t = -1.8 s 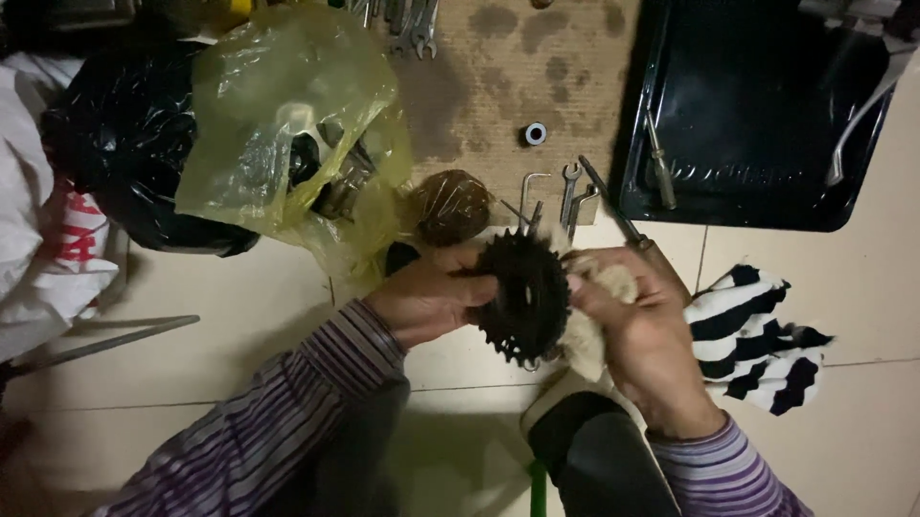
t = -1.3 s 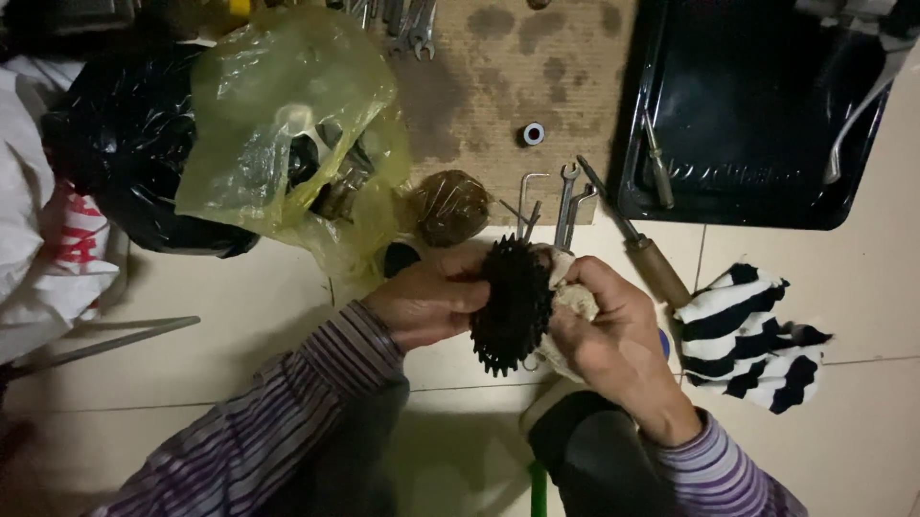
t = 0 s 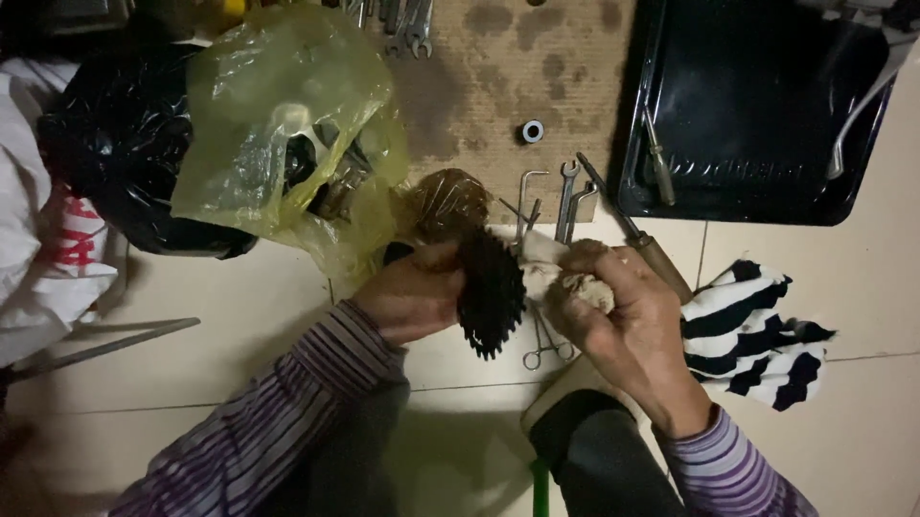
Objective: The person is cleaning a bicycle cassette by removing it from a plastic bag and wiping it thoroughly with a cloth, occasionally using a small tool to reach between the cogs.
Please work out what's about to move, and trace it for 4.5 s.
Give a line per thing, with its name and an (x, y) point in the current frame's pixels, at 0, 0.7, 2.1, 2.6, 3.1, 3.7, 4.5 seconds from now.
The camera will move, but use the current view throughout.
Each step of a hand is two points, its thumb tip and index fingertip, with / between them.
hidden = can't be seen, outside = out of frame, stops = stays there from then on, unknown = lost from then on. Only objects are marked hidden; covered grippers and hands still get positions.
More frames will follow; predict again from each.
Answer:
dark metal bicycle cassette: (490, 294) (504, 271) (476, 210) (455, 183) (464, 186) (485, 206) (493, 213)
stained beige rag: (563, 279) (561, 267) (485, 285) (475, 274) (488, 283) (569, 282) (586, 290)
left hand: (468, 279)/(500, 246) (499, 274)/(499, 238) (461, 215)/(460, 191) (425, 192)/(439, 177) (432, 194)/(446, 182) (454, 214)/(466, 185) (465, 223)/(472, 184)
right hand: (567, 305)/(557, 269) (559, 302)/(563, 252) (474, 310)/(476, 290) (491, 275)/(470, 260) (513, 310)/(487, 279) (583, 302)/(581, 257) (585, 322)/(587, 272)

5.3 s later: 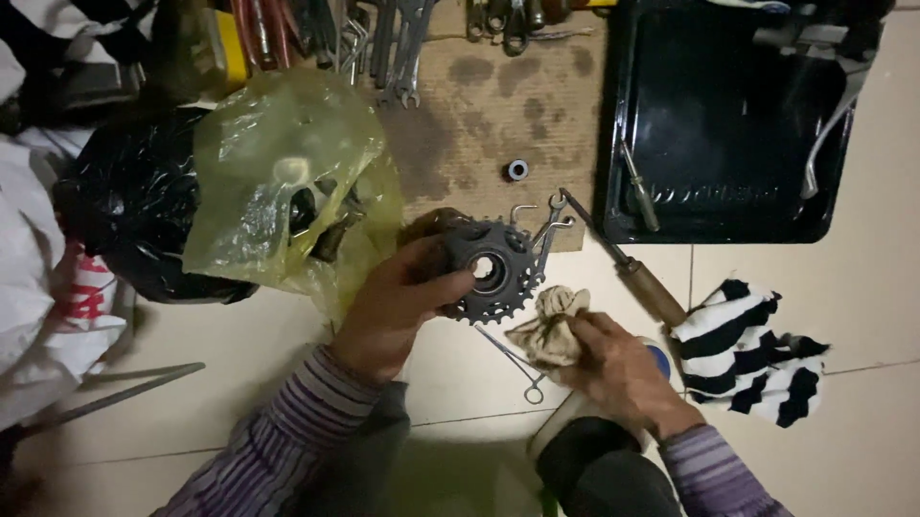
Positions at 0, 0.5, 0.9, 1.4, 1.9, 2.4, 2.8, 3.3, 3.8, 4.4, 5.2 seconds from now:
dark metal bicycle cassette: (487, 270) (531, 300) (547, 308) (552, 309) (552, 310) (558, 307) (555, 304) (548, 299) (546, 305) (538, 309) (499, 302)
stained beige rag: (552, 327) (571, 366) (571, 366) (571, 366) (571, 366) (571, 366) (571, 366) (571, 366) (571, 366) (571, 366) (560, 337)
left hand: (476, 277)/(474, 244) (519, 299)/(518, 268) (533, 310)/(533, 277) (539, 313)/(538, 279) (537, 311)/(536, 282) (516, 288)/(527, 285) (515, 294)/(526, 276) (510, 299)/(530, 273) (529, 300)/(536, 283) (527, 333)/(539, 285) (479, 287)/(505, 274)
right hand: (552, 367)/(562, 322) (583, 319)/(572, 282) (579, 320)/(573, 297) (586, 323)/(578, 301) (587, 321)/(580, 305) (593, 321)/(584, 305) (580, 320)/(588, 291) (512, 357)/(587, 256) (519, 358)/(589, 253) (529, 357)/(570, 268) (546, 337)/(555, 321)

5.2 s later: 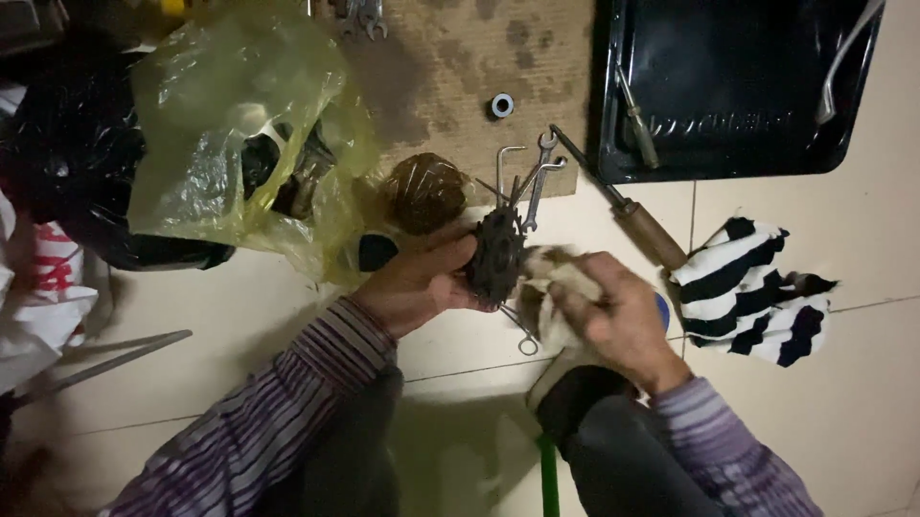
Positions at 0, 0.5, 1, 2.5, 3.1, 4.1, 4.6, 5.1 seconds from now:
dark metal bicycle cassette: (496, 257) (499, 269) (501, 266) (507, 276) (481, 235) (501, 255) (514, 264) (535, 262)
stained beige rag: (561, 294) (530, 265) (528, 276) (539, 289) (535, 308) (466, 319) stops
black and white striped cloth: (750, 292) (750, 292) (750, 292) (750, 292) (750, 292) (788, 317) (748, 314) hidden
left hand: (473, 242)/(502, 227) (479, 237)/(509, 257) (484, 244)/(513, 250) (494, 239)/(521, 262) (487, 240)/(496, 208) (455, 220)/(505, 218) (486, 295)/(519, 233) (496, 251)/(538, 243)
right hand: (547, 294)/(557, 276) (531, 299)/(512, 263) (530, 310)/(510, 276) (531, 282)/(533, 243) (525, 288)/(534, 269) (839, 304)/(816, 299) (714, 325)/(761, 287) (683, 242)/(723, 222)

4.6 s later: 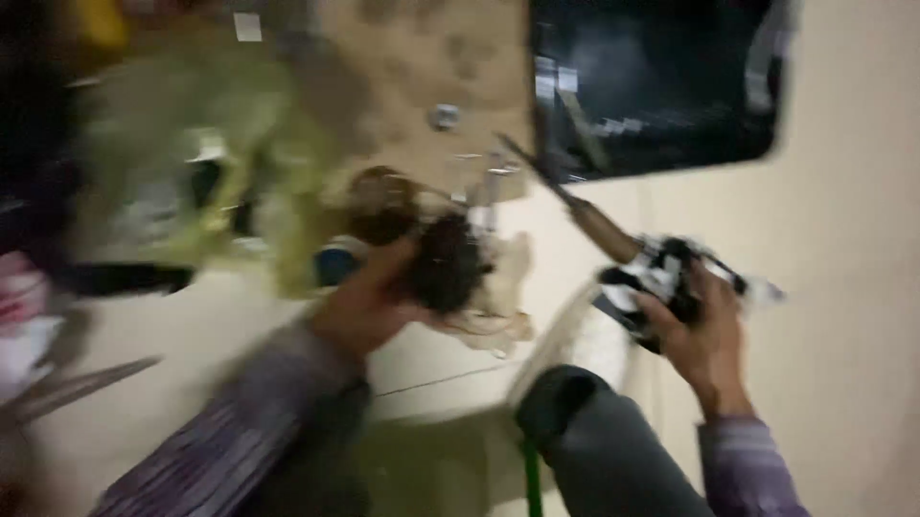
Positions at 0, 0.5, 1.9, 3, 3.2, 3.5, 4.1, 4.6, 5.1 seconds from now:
dark metal bicycle cassette: (446, 263) (466, 259) (471, 295) (508, 269) (498, 280) (472, 304) (477, 296) (466, 304) (458, 303)
yellow plastic bag: (201, 165) (201, 165) (145, 161) (164, 179) (164, 179) (164, 179) (163, 177) (121, 188) (29, 196)
white bag with red lettering: (22, 323) (22, 323) (22, 323) outside outside outside stops
left hand: (423, 296)/(446, 232) (426, 252)/(469, 240) (156, 262)/(134, 217) outside outside (3, 257)/outside (209, 246)/(203, 230) (37, 300)/(33, 311) (63, 290)/(47, 266)
right hand: (648, 302)/(687, 261) (608, 227)/(644, 205) (476, 329)/(470, 243) (548, 251)/(534, 199) (529, 278)/(515, 223) (481, 340)/(475, 262) (466, 252)/(446, 233) (481, 328)/(468, 261) (474, 343)/(466, 268)

